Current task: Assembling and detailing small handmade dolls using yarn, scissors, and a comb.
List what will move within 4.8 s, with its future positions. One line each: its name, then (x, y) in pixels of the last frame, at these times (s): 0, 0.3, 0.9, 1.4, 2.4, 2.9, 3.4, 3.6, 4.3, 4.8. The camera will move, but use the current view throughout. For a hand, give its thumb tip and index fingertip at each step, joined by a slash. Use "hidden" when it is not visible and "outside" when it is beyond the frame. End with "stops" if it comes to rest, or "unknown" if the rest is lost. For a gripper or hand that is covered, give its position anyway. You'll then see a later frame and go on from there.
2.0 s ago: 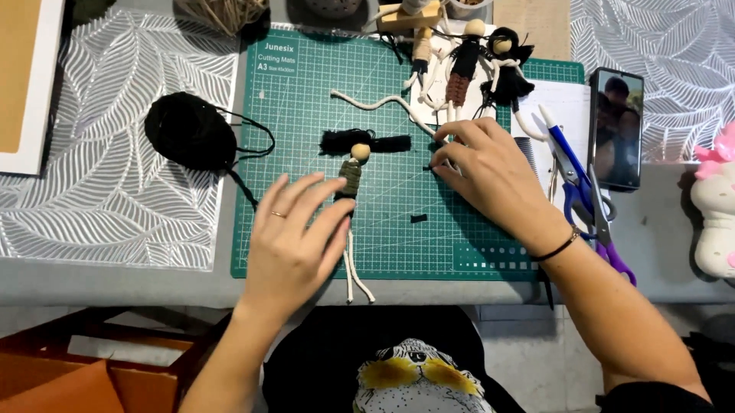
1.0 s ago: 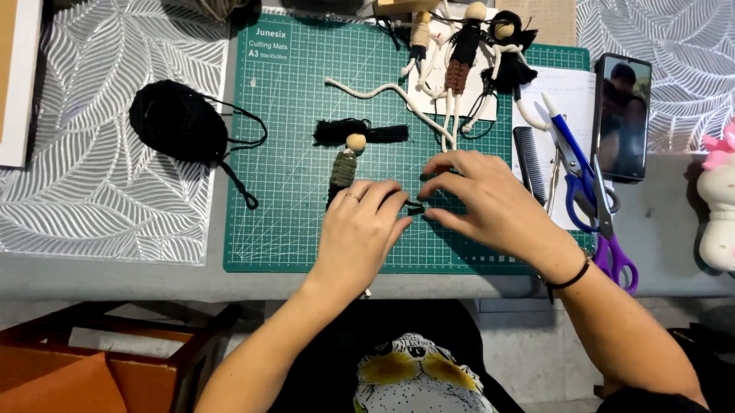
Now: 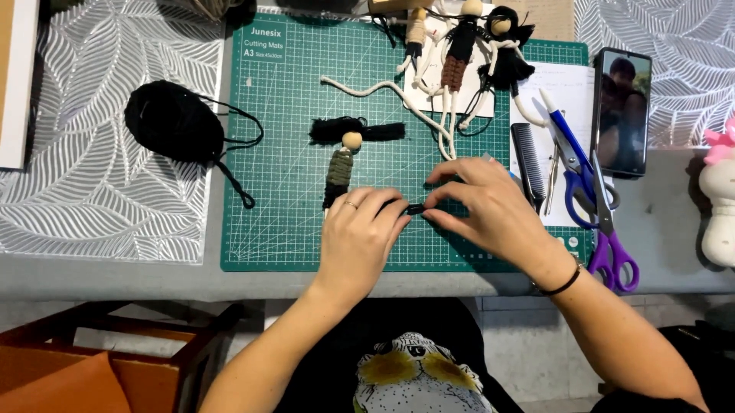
small bundle of black yarn snippets: (416, 209) (415, 209) (412, 207) (413, 205) (430, 330) stops
roll of masking tape: hidden hidden hidden hidden hidden hidden hidden (342, 327) (441, 345) (422, 328)
right hand: (431, 214)/(433, 208) (428, 213)/(432, 208) (421, 212)/(422, 200) (421, 211)/(424, 201) (459, 311)/(457, 288) unknown

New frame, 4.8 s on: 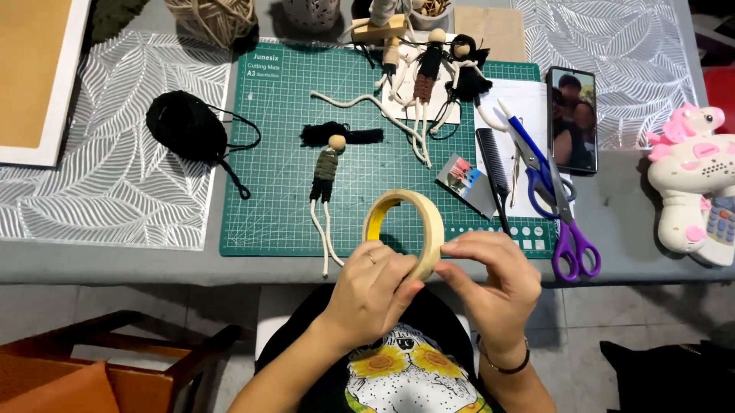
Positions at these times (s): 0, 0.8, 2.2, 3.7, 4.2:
right hand: (439, 264)/(449, 250) (439, 270)/(451, 259) (439, 261)/(448, 254) (437, 271)/(447, 266) (440, 274)/(450, 266)

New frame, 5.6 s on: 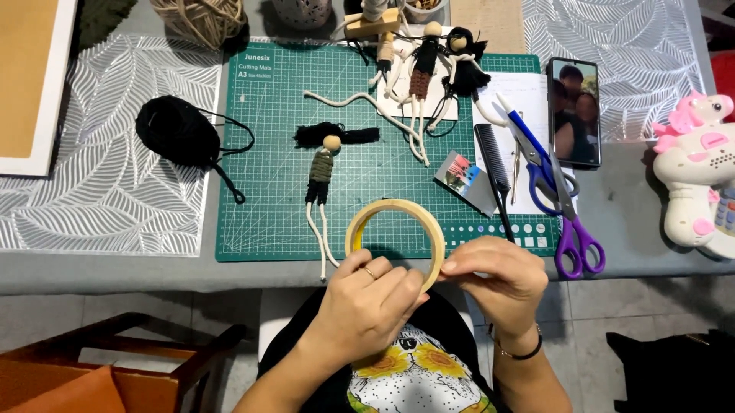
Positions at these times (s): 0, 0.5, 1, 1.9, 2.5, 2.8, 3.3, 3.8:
roll of masking tape: (395, 245) (396, 248) (397, 242) (385, 216) (371, 212) (375, 212) (390, 221) (398, 232)
purple-handled scissors: (568, 213) (568, 213) (568, 213) (568, 213) (568, 213) (568, 213) (576, 215) (495, 285)
left hand: (427, 294)/(416, 277) (427, 296)/(416, 280) (428, 289)/(416, 274) (414, 255)/(408, 242) (411, 229)/(420, 209) (414, 218)/(415, 216) (416, 212)/(418, 218) (424, 214)/(425, 219)
right hand: (443, 273)/(448, 267) (441, 273)/(448, 270) (446, 265)/(448, 256) (427, 228)/(433, 226) (439, 216)/(440, 221) (519, 215)/(549, 186) (593, 264)/(602, 226) (478, 327)/(485, 295)

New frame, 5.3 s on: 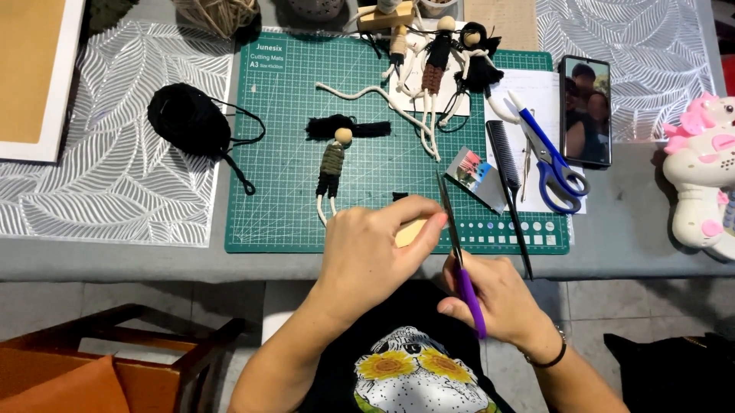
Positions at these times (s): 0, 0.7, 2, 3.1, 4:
roll of masking tape: (407, 229) (259, 63) (258, 70) stops
purple-handled scissors: (458, 262) (490, 253) (486, 242) (550, 212) (550, 212)
small strip of tape: (446, 213) hidden (434, 194) (408, 222) (396, 197)
left hand: (438, 217)/(436, 220) (302, 79)/(291, 52) (431, 197)/(420, 192) (362, 246)/(402, 229) (385, 242)/(380, 214)
right hand: (441, 306)/(457, 291) (469, 293)/(483, 290) (469, 279)/(510, 257) (416, 221)/(414, 212) (396, 193)/(400, 194)

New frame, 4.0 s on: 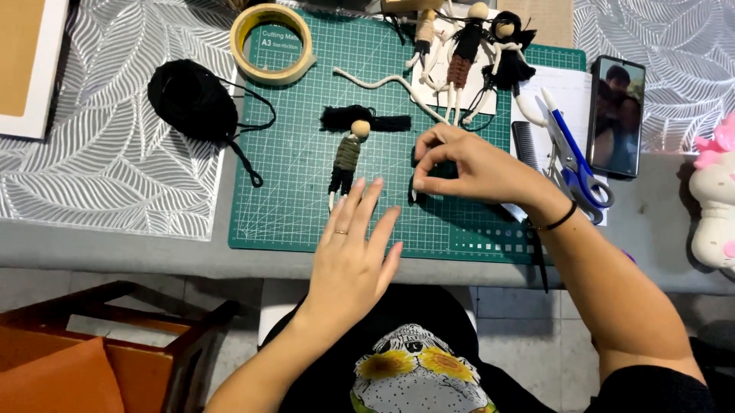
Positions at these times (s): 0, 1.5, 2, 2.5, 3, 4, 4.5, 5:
left hand: (401, 241)/(399, 210) (410, 232)/(416, 196) (406, 232)/(414, 197) (404, 239)/(417, 198) (407, 227)/(416, 194) (406, 208)/(405, 188) (400, 205)/(397, 192) (405, 202)/(402, 186)
right hand: (416, 189)/(418, 189) (412, 190)/(419, 187) (417, 179)/(425, 176) (443, 183)/(447, 179) (428, 203)/(426, 190) (424, 199)/(424, 186) (416, 197)/(418, 196) (422, 190)/(418, 185)

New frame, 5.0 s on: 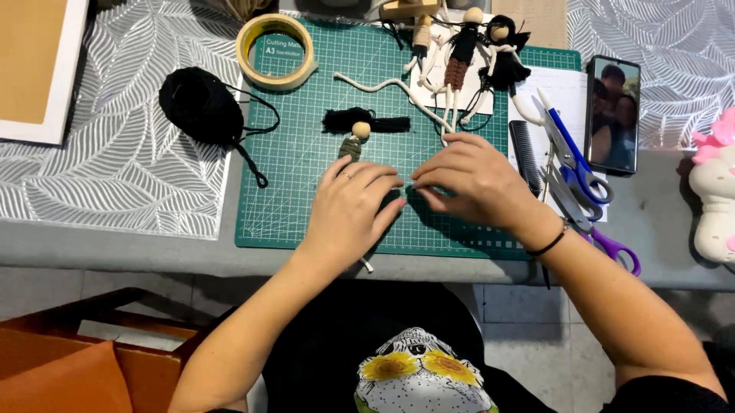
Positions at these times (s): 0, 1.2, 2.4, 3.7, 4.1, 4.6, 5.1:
small bundle of black yarn snippets: (413, 187) (440, 208) (427, 211) stops
black tail comb: (529, 174) (529, 174) (529, 174) (529, 174) (542, 170) (462, 202) (450, 199)
small strip of tape: (409, 187) (436, 208) (420, 214) hidden hidden hidden hidden
left hand: (404, 201)/(401, 186) (434, 209)/(435, 208) (416, 250)/(418, 217) (416, 255)/(420, 218) (416, 260)/(420, 216) (410, 257)/(419, 216) (408, 260)/(419, 215)
right hand: (420, 190)/(416, 185) (445, 209)/(450, 193) (440, 215)/(433, 201) (538, 234)/(552, 208) (551, 234)/(554, 197) (487, 280)/(484, 244) (484, 279)/(475, 245)

